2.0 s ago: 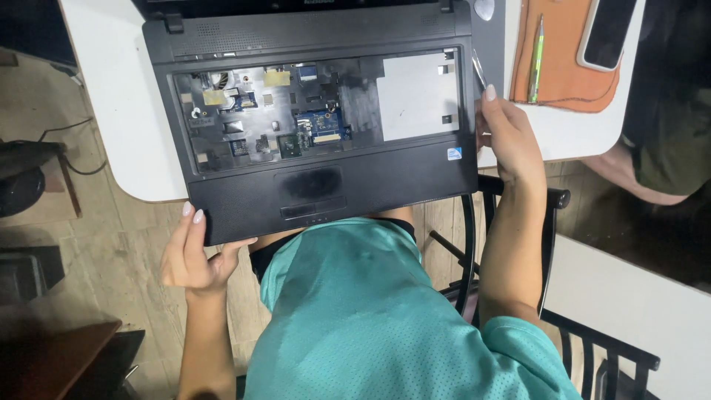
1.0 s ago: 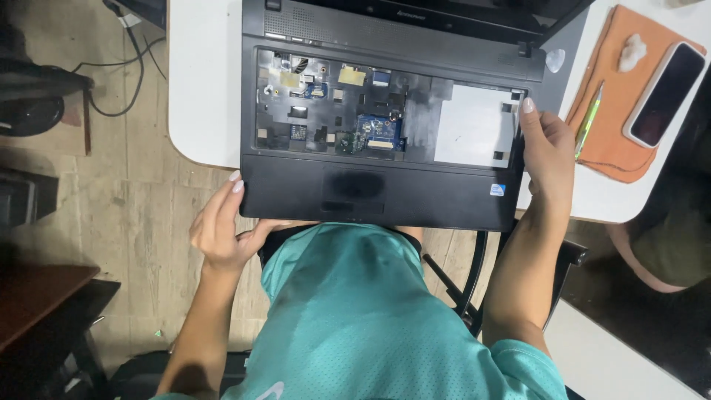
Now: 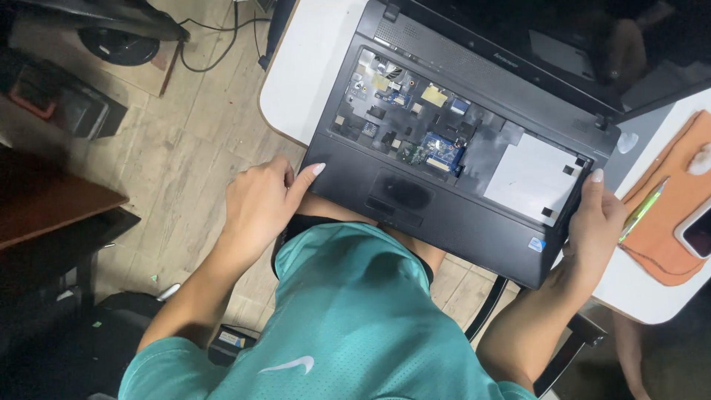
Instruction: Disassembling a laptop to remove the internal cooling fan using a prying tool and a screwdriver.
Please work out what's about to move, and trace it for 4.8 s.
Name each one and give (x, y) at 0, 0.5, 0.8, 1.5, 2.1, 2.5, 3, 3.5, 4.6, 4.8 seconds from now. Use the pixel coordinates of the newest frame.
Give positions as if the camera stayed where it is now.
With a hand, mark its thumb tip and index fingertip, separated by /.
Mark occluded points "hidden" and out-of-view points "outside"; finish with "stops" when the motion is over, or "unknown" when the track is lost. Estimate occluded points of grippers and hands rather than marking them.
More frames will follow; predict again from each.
black Lenovo laptop: (458, 122) (462, 124) (464, 125) (473, 127) (476, 128) (476, 129) (474, 127) (462, 131) (472, 125) (475, 126)
left hand: (316, 167)/(286, 191) (308, 159)/(269, 187) (317, 148)/(282, 182) (332, 104)/(303, 133) (344, 72)/(309, 103) (357, 61)/(315, 95) (348, 60)/(314, 99) (335, 60)/(322, 110) (342, 56)/(312, 95) (341, 55)/(312, 93)
right hand: (603, 172)/(594, 216) (582, 168)/(588, 214) (583, 168)/(587, 213) (581, 169)/(587, 214) (579, 171)/(585, 216) (576, 172)/(583, 216) (577, 173)/(587, 216) (576, 179)/(561, 210) (588, 168)/(596, 213) (594, 168)/(600, 211)

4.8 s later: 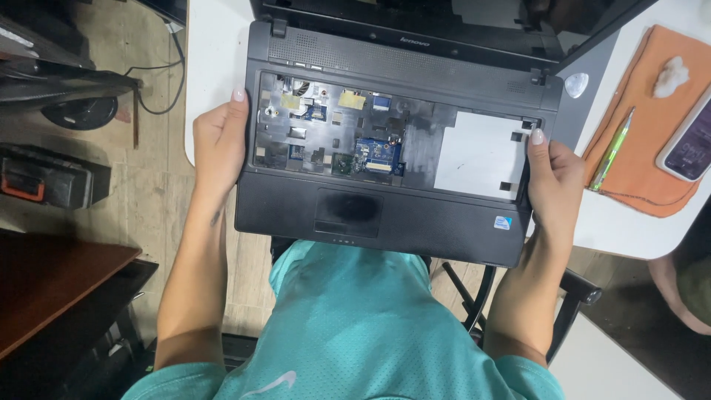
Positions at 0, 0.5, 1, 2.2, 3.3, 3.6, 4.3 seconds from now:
left hand: (239, 93)/(224, 139) (244, 91)/(221, 137) (247, 96)/(226, 141) (248, 97)/(239, 144) (246, 102)/(235, 146) (248, 98)/(242, 143) (247, 99)/(232, 149)
right hand: (539, 131)/(555, 175) (529, 125)/(555, 176) (439, 118)/(459, 87) (401, 100)/(415, 57) (358, 102)/(356, 86) (354, 258)/(341, 191) (346, 251)/(345, 195)

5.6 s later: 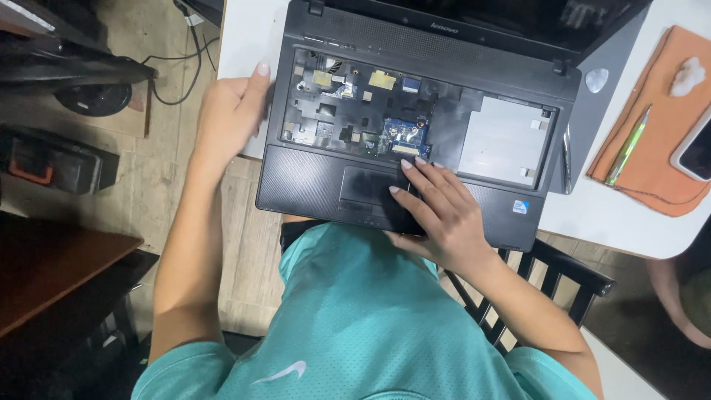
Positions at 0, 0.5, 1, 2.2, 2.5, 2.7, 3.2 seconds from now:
black Lenovo laptop: (420, 109) (421, 108) (423, 110) (404, 140) (401, 151) (397, 159) (395, 150)
left hand: (264, 68)/(249, 120) (238, 200)/(270, 185) (321, 202)/(328, 183) (319, 207)/(246, 156) (318, 203)/(242, 150) (318, 200)/(234, 141) (319, 185)/(231, 126)
right hand: (381, 230)/(394, 191) (385, 227)/(392, 197) (388, 229)/(391, 200) (404, 235)/(420, 229) (415, 227)/(437, 223) (428, 218)/(457, 212) (443, 196)/(478, 184)

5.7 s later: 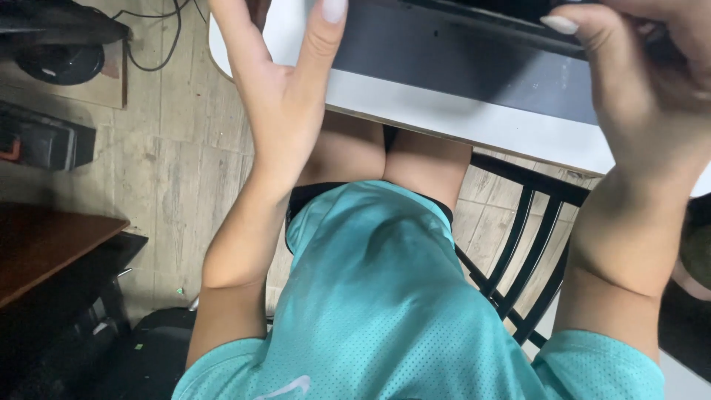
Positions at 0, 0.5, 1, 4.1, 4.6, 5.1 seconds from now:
black Lenovo laptop: (494, 11) (477, 4) outside hidden outside outside

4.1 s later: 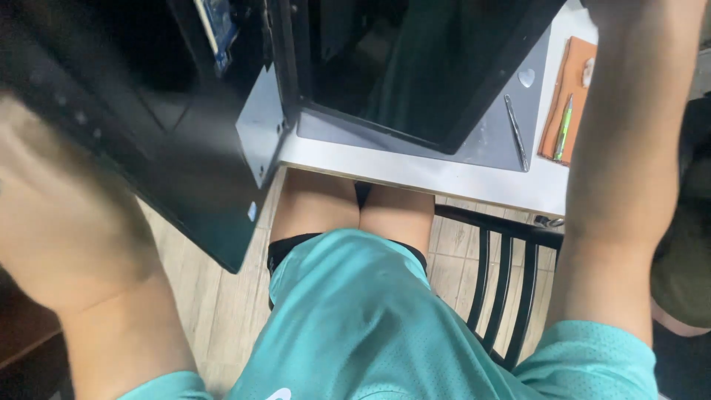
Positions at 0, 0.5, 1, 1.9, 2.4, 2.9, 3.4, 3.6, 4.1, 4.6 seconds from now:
black Lenovo laptop: hidden (338, 74) (405, 88) (350, 65) (345, 85) (345, 79) (347, 65) (340, 63) (332, 48) (338, 69)
green precision screwdriver: (564, 128) (564, 128) (564, 128) (564, 128) (564, 128) (564, 128) (564, 128) (570, 120) (557, 65) (521, 22)

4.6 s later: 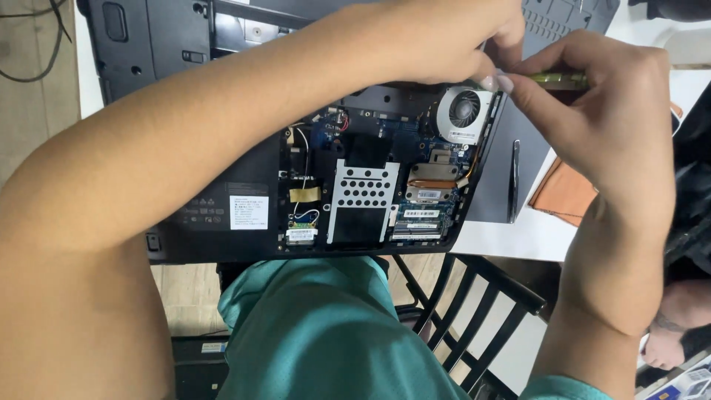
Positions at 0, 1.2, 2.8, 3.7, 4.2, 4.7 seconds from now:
green precision screwdriver: (553, 81) (523, 94) (543, 78) (540, 74) (539, 86) (587, 101)
left hand: (498, 83)/(508, 68) (497, 102)/(490, 89) (515, 106)/(547, 69) (498, 86)/(509, 63) (450, 74)/(464, 66) unknown
right hand: (499, 74)/(521, 79) (508, 72)/(540, 96) (554, 86)/(543, 75) (540, 90)/(562, 53) (563, 84)/(568, 66) (620, 99)/(621, 79)

